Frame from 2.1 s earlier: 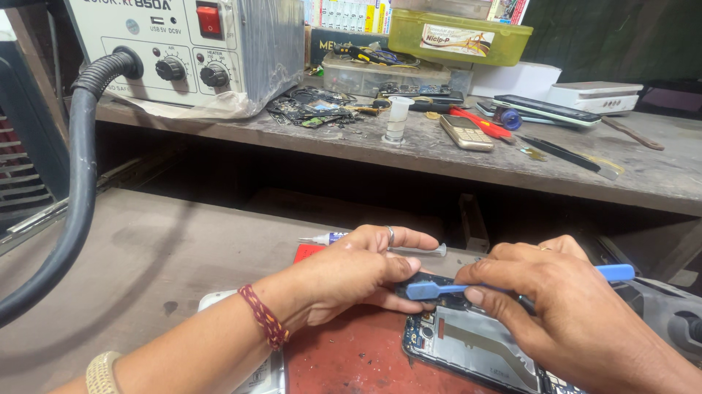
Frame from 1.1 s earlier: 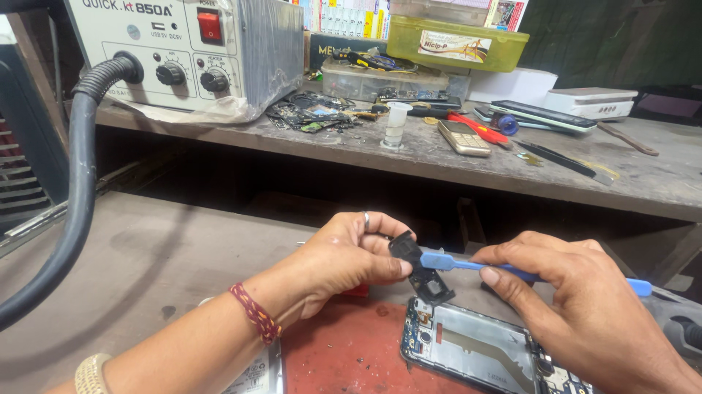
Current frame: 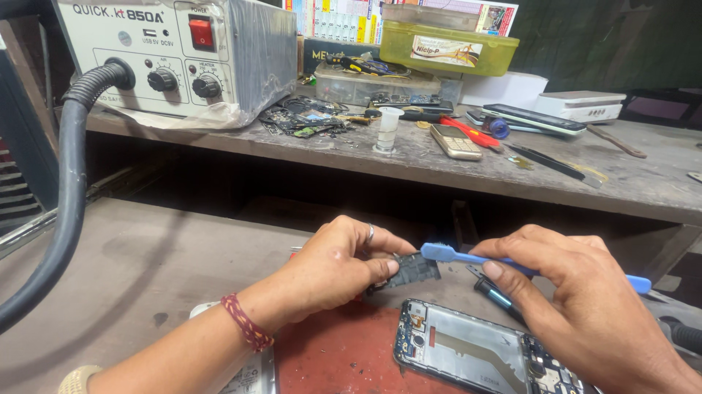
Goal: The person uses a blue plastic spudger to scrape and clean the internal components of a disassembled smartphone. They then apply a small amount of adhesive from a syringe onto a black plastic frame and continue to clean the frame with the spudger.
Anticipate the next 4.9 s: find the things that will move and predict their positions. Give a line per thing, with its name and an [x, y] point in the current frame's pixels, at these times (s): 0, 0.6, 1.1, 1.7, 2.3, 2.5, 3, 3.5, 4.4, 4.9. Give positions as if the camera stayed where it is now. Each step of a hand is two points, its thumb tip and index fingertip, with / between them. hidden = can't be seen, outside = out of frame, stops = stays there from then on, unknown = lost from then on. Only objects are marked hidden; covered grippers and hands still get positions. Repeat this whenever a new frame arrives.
blue plastic brush-like spudger: [534, 269] [529, 284] [521, 292] [529, 287] [537, 289] [530, 291] [526, 297] [530, 293] [527, 292] [520, 302]
small narrow black plastic phone cover: [401, 271] [399, 276] [398, 277] [401, 290] [396, 290] [397, 279] [400, 279] [409, 291] [408, 279] [405, 286]
left hand: [395, 268]/[415, 256] [395, 273]/[413, 266] [392, 273]/[410, 267] [396, 281]/[412, 274] [393, 279]/[408, 261] [392, 270]/[403, 254] [393, 270]/[405, 252] [406, 277]/[403, 263] [404, 265]/[403, 260] [402, 269]/[403, 262]
right hand: [485, 273]/[473, 265] [479, 288]/[471, 278] [475, 300]/[467, 291] [483, 294]/[476, 288] [487, 291]/[479, 281] [482, 296]/[475, 285] [483, 302]/[480, 294] [490, 297]/[480, 289] [488, 290]/[471, 275] [482, 296]/[474, 295]

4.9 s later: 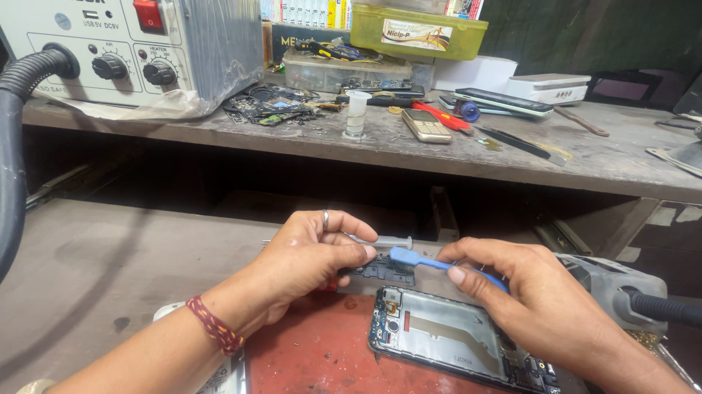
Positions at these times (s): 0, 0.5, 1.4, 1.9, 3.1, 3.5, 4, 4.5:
blue plastic brush-like spudger: [486, 278] [482, 283] [485, 282] [481, 287] [472, 268] [510, 292] [546, 312] [564, 329]
small narrow black plastic phone cover: [375, 269] [373, 270] [372, 272] [370, 265] [373, 258] [389, 264] [421, 294] [432, 300]
left hand: [371, 253]/[372, 245] [371, 255]/[370, 243] [371, 256]/[372, 245] [364, 247]/[366, 243] [369, 242]/[369, 244] [384, 248]/[387, 249] [418, 272]/[427, 264] [429, 279]/[438, 271]
right hand: [449, 275]/[443, 275] [443, 285]/[434, 274] [441, 286]/[433, 270] [447, 297]/[432, 281] [447, 277]/[423, 244] [477, 295]/[455, 270] [519, 319]/[498, 292] [532, 330]/[516, 313]

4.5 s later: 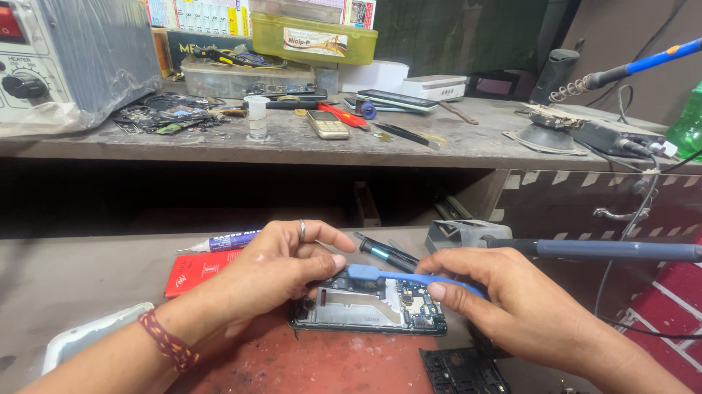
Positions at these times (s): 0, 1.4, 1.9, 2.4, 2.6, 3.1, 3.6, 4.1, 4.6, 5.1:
blue plastic brush-like spudger: [450, 283] [421, 265] [428, 264] [416, 264] [411, 259] [416, 258] [406, 252] [408, 252] [401, 263] [401, 256]
small narrow black plastic phone cover: [348, 281] [341, 276] [339, 277] [338, 278] [337, 278] [333, 279] stops
left hand: [342, 263]/[351, 255] [334, 257]/[342, 253] [333, 258]/[341, 256] [332, 257]/[335, 255] [331, 257]/[335, 256] [328, 255]/[333, 252] [318, 257]/[325, 248] [320, 254]/[326, 247] [321, 258]/[327, 249] [317, 262]/[326, 246]
right hand: [426, 289]/[417, 279] [417, 270]/[404, 257] [420, 270]/[408, 262] [408, 271]/[397, 256] [405, 267]/[396, 255] [409, 269]/[398, 256] [391, 263]/[382, 251] [396, 261]/[388, 253] [390, 273]/[379, 263] [397, 270]/[383, 255]

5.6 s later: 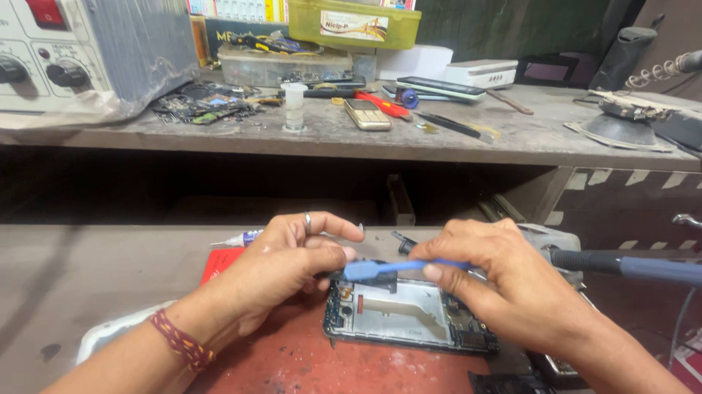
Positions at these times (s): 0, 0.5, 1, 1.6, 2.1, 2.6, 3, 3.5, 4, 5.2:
blue plastic brush-like spudger: [439, 264] [436, 266] [448, 249] [439, 259] [435, 271] [447, 247] stops
small narrow black plastic phone cover: [361, 275] [363, 276] [363, 271] [361, 277] [354, 283] [337, 260] [322, 258] [323, 260] [339, 264] [332, 256]
left hand: [350, 257]/[359, 243] [355, 257]/[360, 248] [352, 242]/[359, 259] [343, 245]/[361, 243] [340, 249]/[354, 241] [319, 234]/[331, 222] [316, 239]/[328, 221] [300, 235]/[330, 228] [315, 257]/[332, 236] [316, 274]/[327, 240]
right hand: [427, 274]/[412, 262] [428, 278]/[413, 265] [434, 257]/[423, 246] [422, 270]/[411, 256] [421, 283]/[406, 269] [428, 257]/[419, 247] stops

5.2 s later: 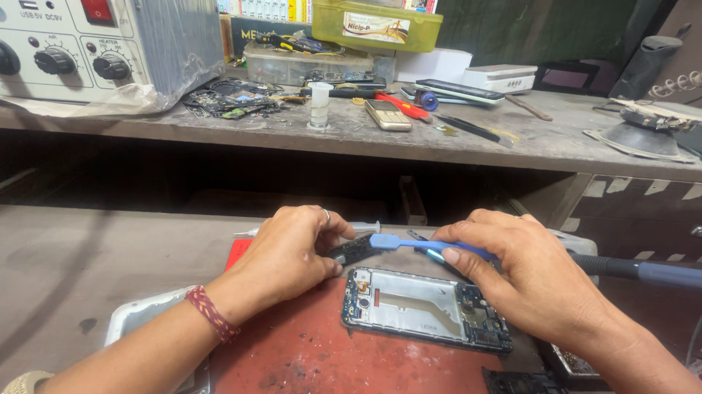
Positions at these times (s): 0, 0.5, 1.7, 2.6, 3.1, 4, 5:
blue plastic brush-like spudger: [465, 248] [457, 237] [437, 236] [452, 234] [459, 234] [461, 234] [475, 241]
left hand: [338, 266]/[348, 233] [342, 254]/[349, 239] [351, 248]/[360, 239] [350, 248]/[357, 238] [351, 246]/[361, 238] [349, 241]/[356, 232] [325, 239]/[343, 227]
right hand: [450, 256]/[438, 243] [438, 247]/[430, 234] [419, 245]/[412, 231] [426, 241]/[421, 227] [434, 236]/[426, 224] [434, 238]/[427, 227] [451, 247]/[445, 234]

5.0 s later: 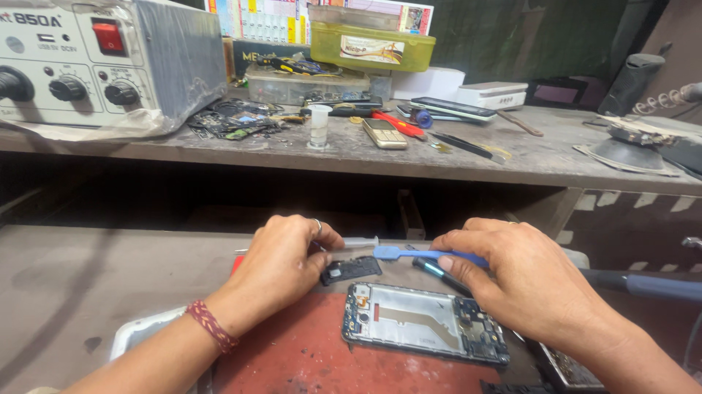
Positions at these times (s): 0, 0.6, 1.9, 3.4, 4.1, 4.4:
blue plastic brush-like spudger: [467, 257] [510, 286] [531, 310] [545, 322] [489, 249] [463, 242]
larger square black plastic phone frame: [516, 390] [516, 390] [516, 390] [473, 345] [386, 276] [375, 270]
left hand: [322, 256]/[339, 244] [385, 325]/[393, 276] [432, 338]/[441, 320] [451, 338]/[441, 327] [374, 274]/[384, 274] [365, 269]/[379, 267]
right hand: [444, 263]/[438, 250] [487, 289]/[483, 281] [519, 310]/[507, 301] [545, 326]/[529, 319] [469, 251]/[461, 240] [447, 252]/[437, 241]

